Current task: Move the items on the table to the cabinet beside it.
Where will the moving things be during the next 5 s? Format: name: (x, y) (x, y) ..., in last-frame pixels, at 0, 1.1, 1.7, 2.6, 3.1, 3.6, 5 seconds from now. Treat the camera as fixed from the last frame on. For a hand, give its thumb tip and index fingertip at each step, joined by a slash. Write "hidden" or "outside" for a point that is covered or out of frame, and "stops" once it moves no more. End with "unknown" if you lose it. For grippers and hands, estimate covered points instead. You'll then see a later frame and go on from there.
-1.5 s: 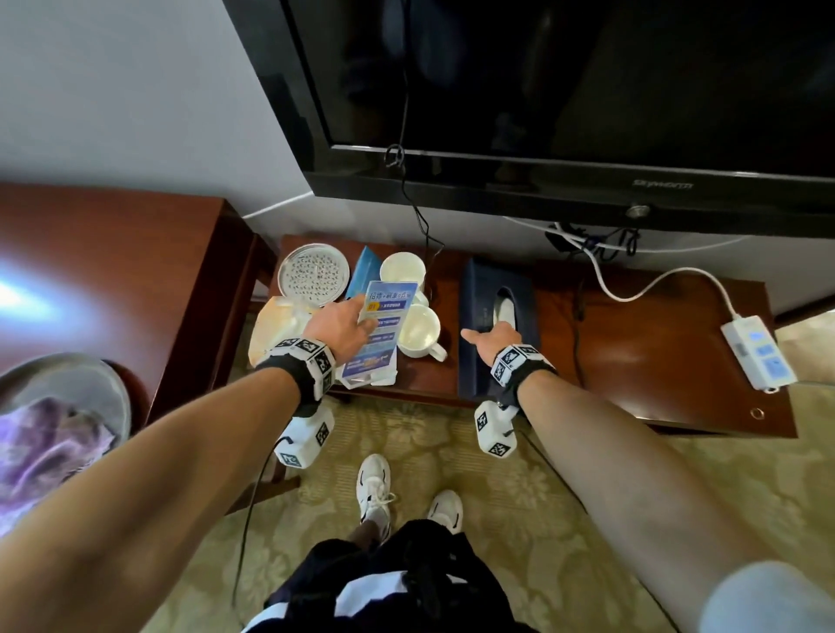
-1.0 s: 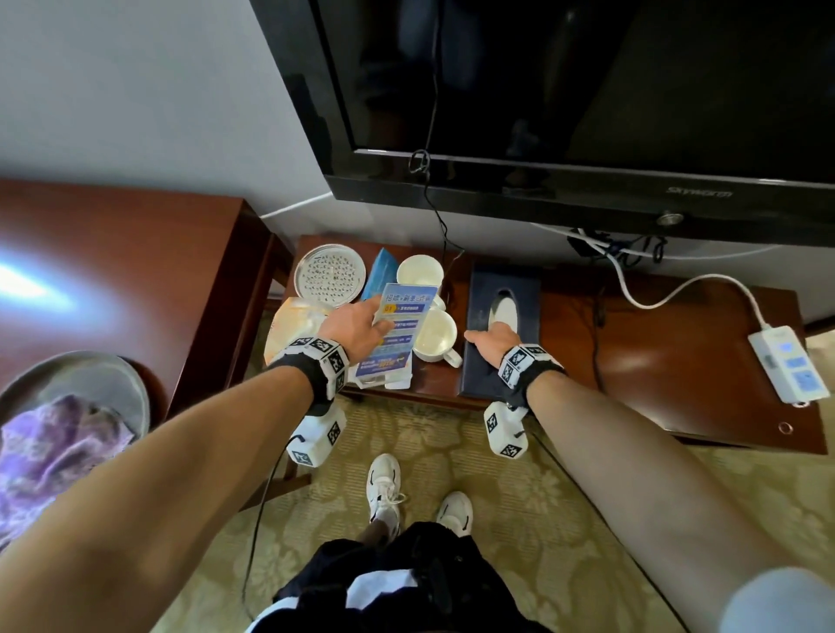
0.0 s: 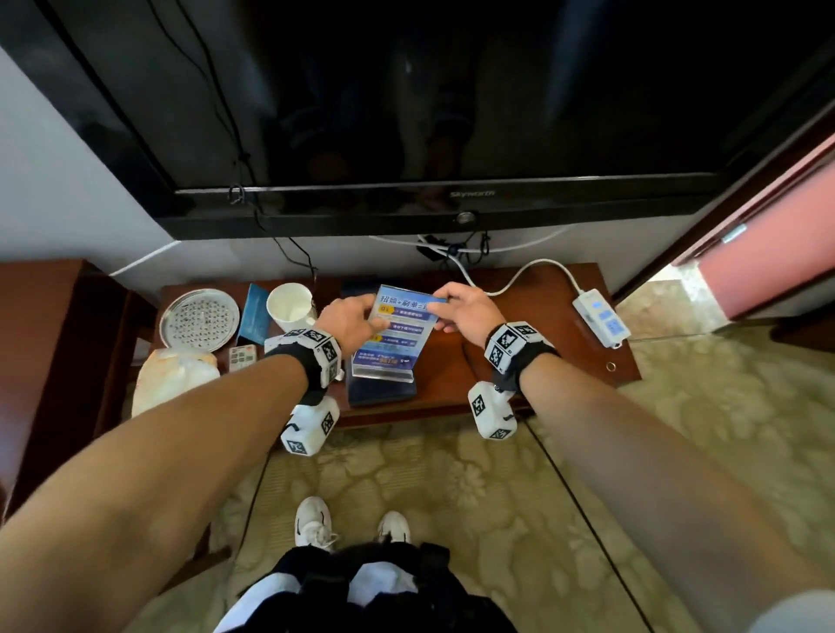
blue acrylic sign stand: (395, 334) (425, 308) stops
left hand: (390, 320)/(386, 310) (356, 334)/(348, 314) (357, 318)/(348, 299) outside outside outside outside
right hand: (429, 305)/(432, 308) (429, 313)/(440, 313) (420, 300)/(430, 275) outside outside outside outside

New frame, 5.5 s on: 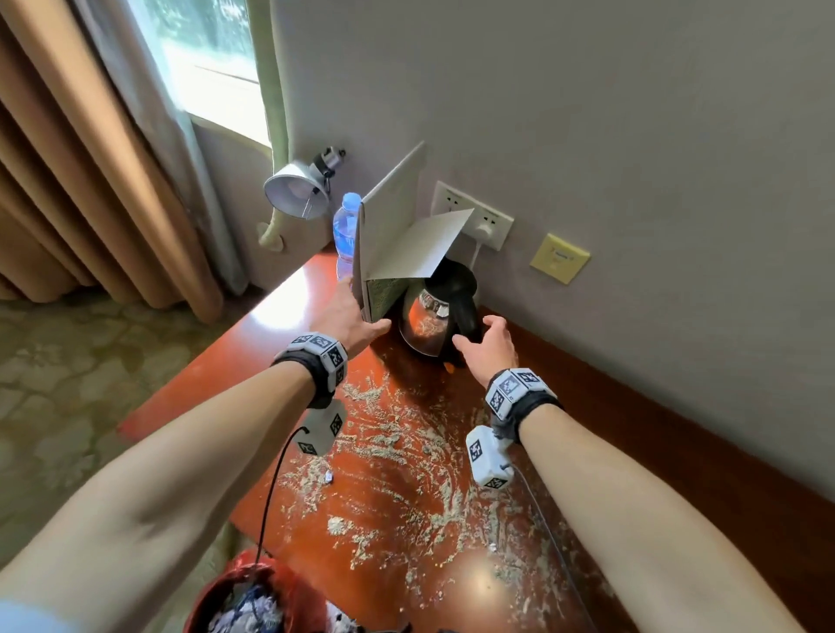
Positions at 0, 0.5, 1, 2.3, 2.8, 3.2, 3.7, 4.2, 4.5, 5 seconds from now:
green and white folder: (391, 238) (393, 239) (401, 238) (641, 348) outside outside outside outside outside outside
steel electric kettle: (437, 309) (438, 310) (438, 307) (649, 431) outside outside outside outside outside outside
left hand: (389, 318)/(352, 277) (387, 283)/(360, 266) (380, 268)/(372, 274) (592, 375)/(581, 372) outside outside outside outside outside outside
right hand: (457, 335)/(485, 319) (454, 314)/(470, 324) (449, 316)/(457, 330) (671, 454)/(673, 468) outside outside outside outside outside outside

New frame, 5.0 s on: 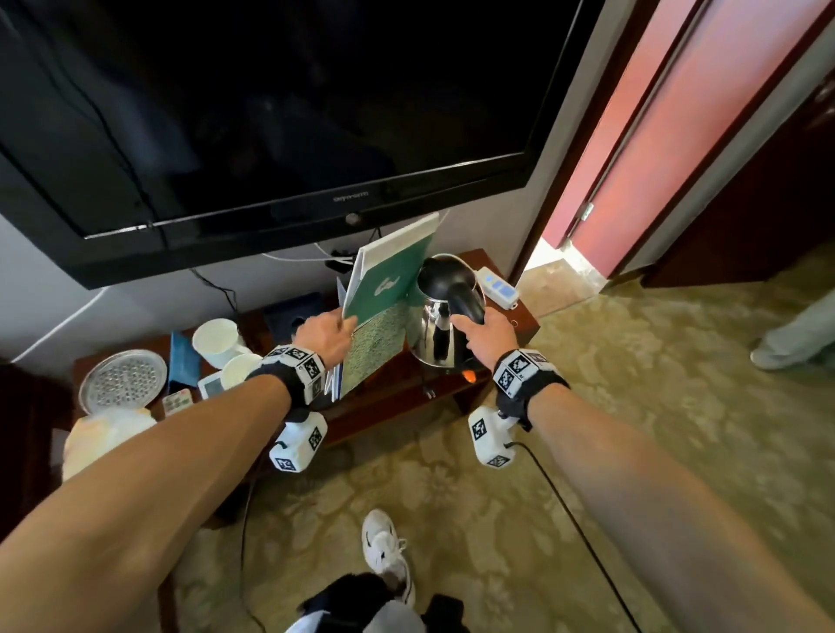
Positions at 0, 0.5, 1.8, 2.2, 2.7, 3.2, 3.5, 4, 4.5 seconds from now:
green and white folder: (384, 300) (406, 291) (404, 281) (406, 278) (409, 279) (414, 274) stops
steel electric kettle: (445, 313) (463, 290) (450, 291) (449, 291) (453, 289) (459, 303) stops
left hand: (355, 314)/(349, 326) (394, 296)/(382, 309) (401, 305)/(387, 310) (410, 301)/(386, 293) (412, 298)/(383, 290) (418, 299)/(383, 286) (420, 308)/(382, 298) (384, 367)/(347, 355) (189, 601)/(129, 594)
right hand: (450, 315)/(463, 322) (468, 288)/(477, 295) (463, 298)/(474, 305) (464, 297)/(476, 305) (465, 286)/(477, 288) (460, 272)/(462, 257) (461, 276)/(462, 260) (446, 314)/(447, 295) (261, 486)/(257, 451)

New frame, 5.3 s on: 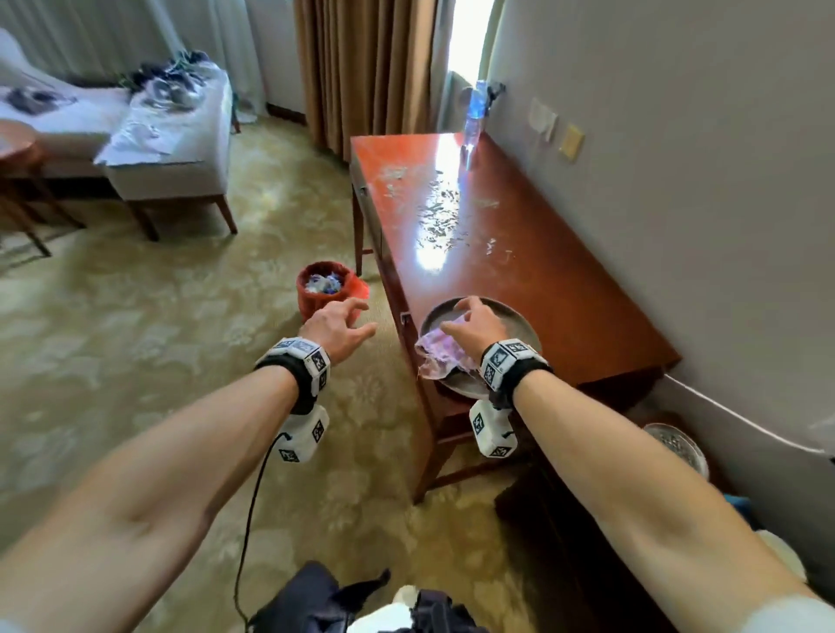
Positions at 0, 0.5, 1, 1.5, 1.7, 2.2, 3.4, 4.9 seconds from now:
water bottle with blue cap: (474, 117) (474, 117) (474, 117) (474, 117) (474, 117) (474, 117) (482, 123) (496, 168)
left hand: (375, 325)/(366, 309) (312, 220)/(309, 214) (360, 154)/(359, 152) (419, 117)/(415, 121) (433, 114)/(429, 118) (450, 98)/(447, 102) (482, 106)/(483, 97) (500, 139)/(509, 133)
right hand: (437, 326)/(450, 313) (359, 225)/(372, 218) (397, 168)/(408, 172) (452, 145)/(459, 152) (463, 137)/(468, 144) (467, 114)/(471, 120) (489, 124)/(495, 130) (479, 163)/(510, 169)

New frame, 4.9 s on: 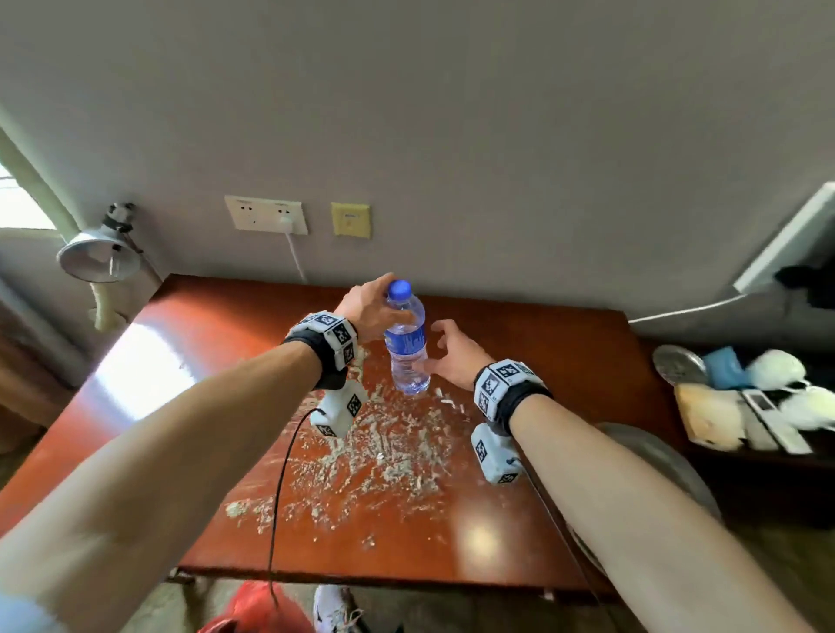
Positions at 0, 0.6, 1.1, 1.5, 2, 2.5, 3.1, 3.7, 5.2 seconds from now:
water bottle with blue cap: (406, 339) (758, 467) outside outside outside outside outside outside outside
left hand: (416, 316)/(403, 297) (812, 462)/(792, 423) outside outside outside outside outside outside outside
right hand: (413, 364)/(435, 328) (752, 481)/(763, 448) outside outside outside outside outside outside outside

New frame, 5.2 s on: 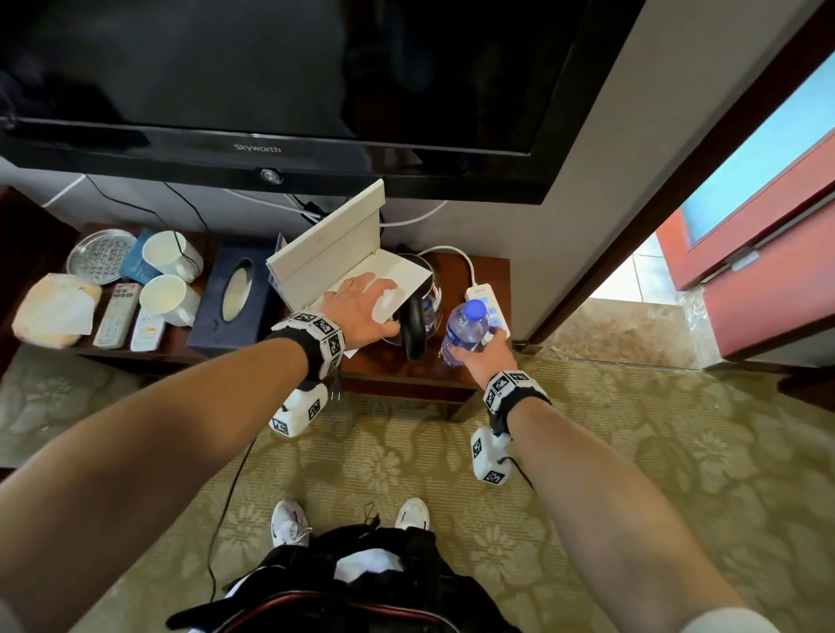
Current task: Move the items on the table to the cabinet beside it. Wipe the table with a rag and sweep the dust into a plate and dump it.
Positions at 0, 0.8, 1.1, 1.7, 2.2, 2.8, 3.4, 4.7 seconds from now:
water bottle with blue cap: (465, 333) (446, 347) (446, 347) hidden hidden hidden hidden hidden
left hand: (398, 323)/(394, 283) (124, 446)/(119, 421) outside outside outside outside outside outside
right hand: (453, 349)/(490, 330) (214, 442)/(232, 426) outside/(5, 482) outside outside outside outside outside

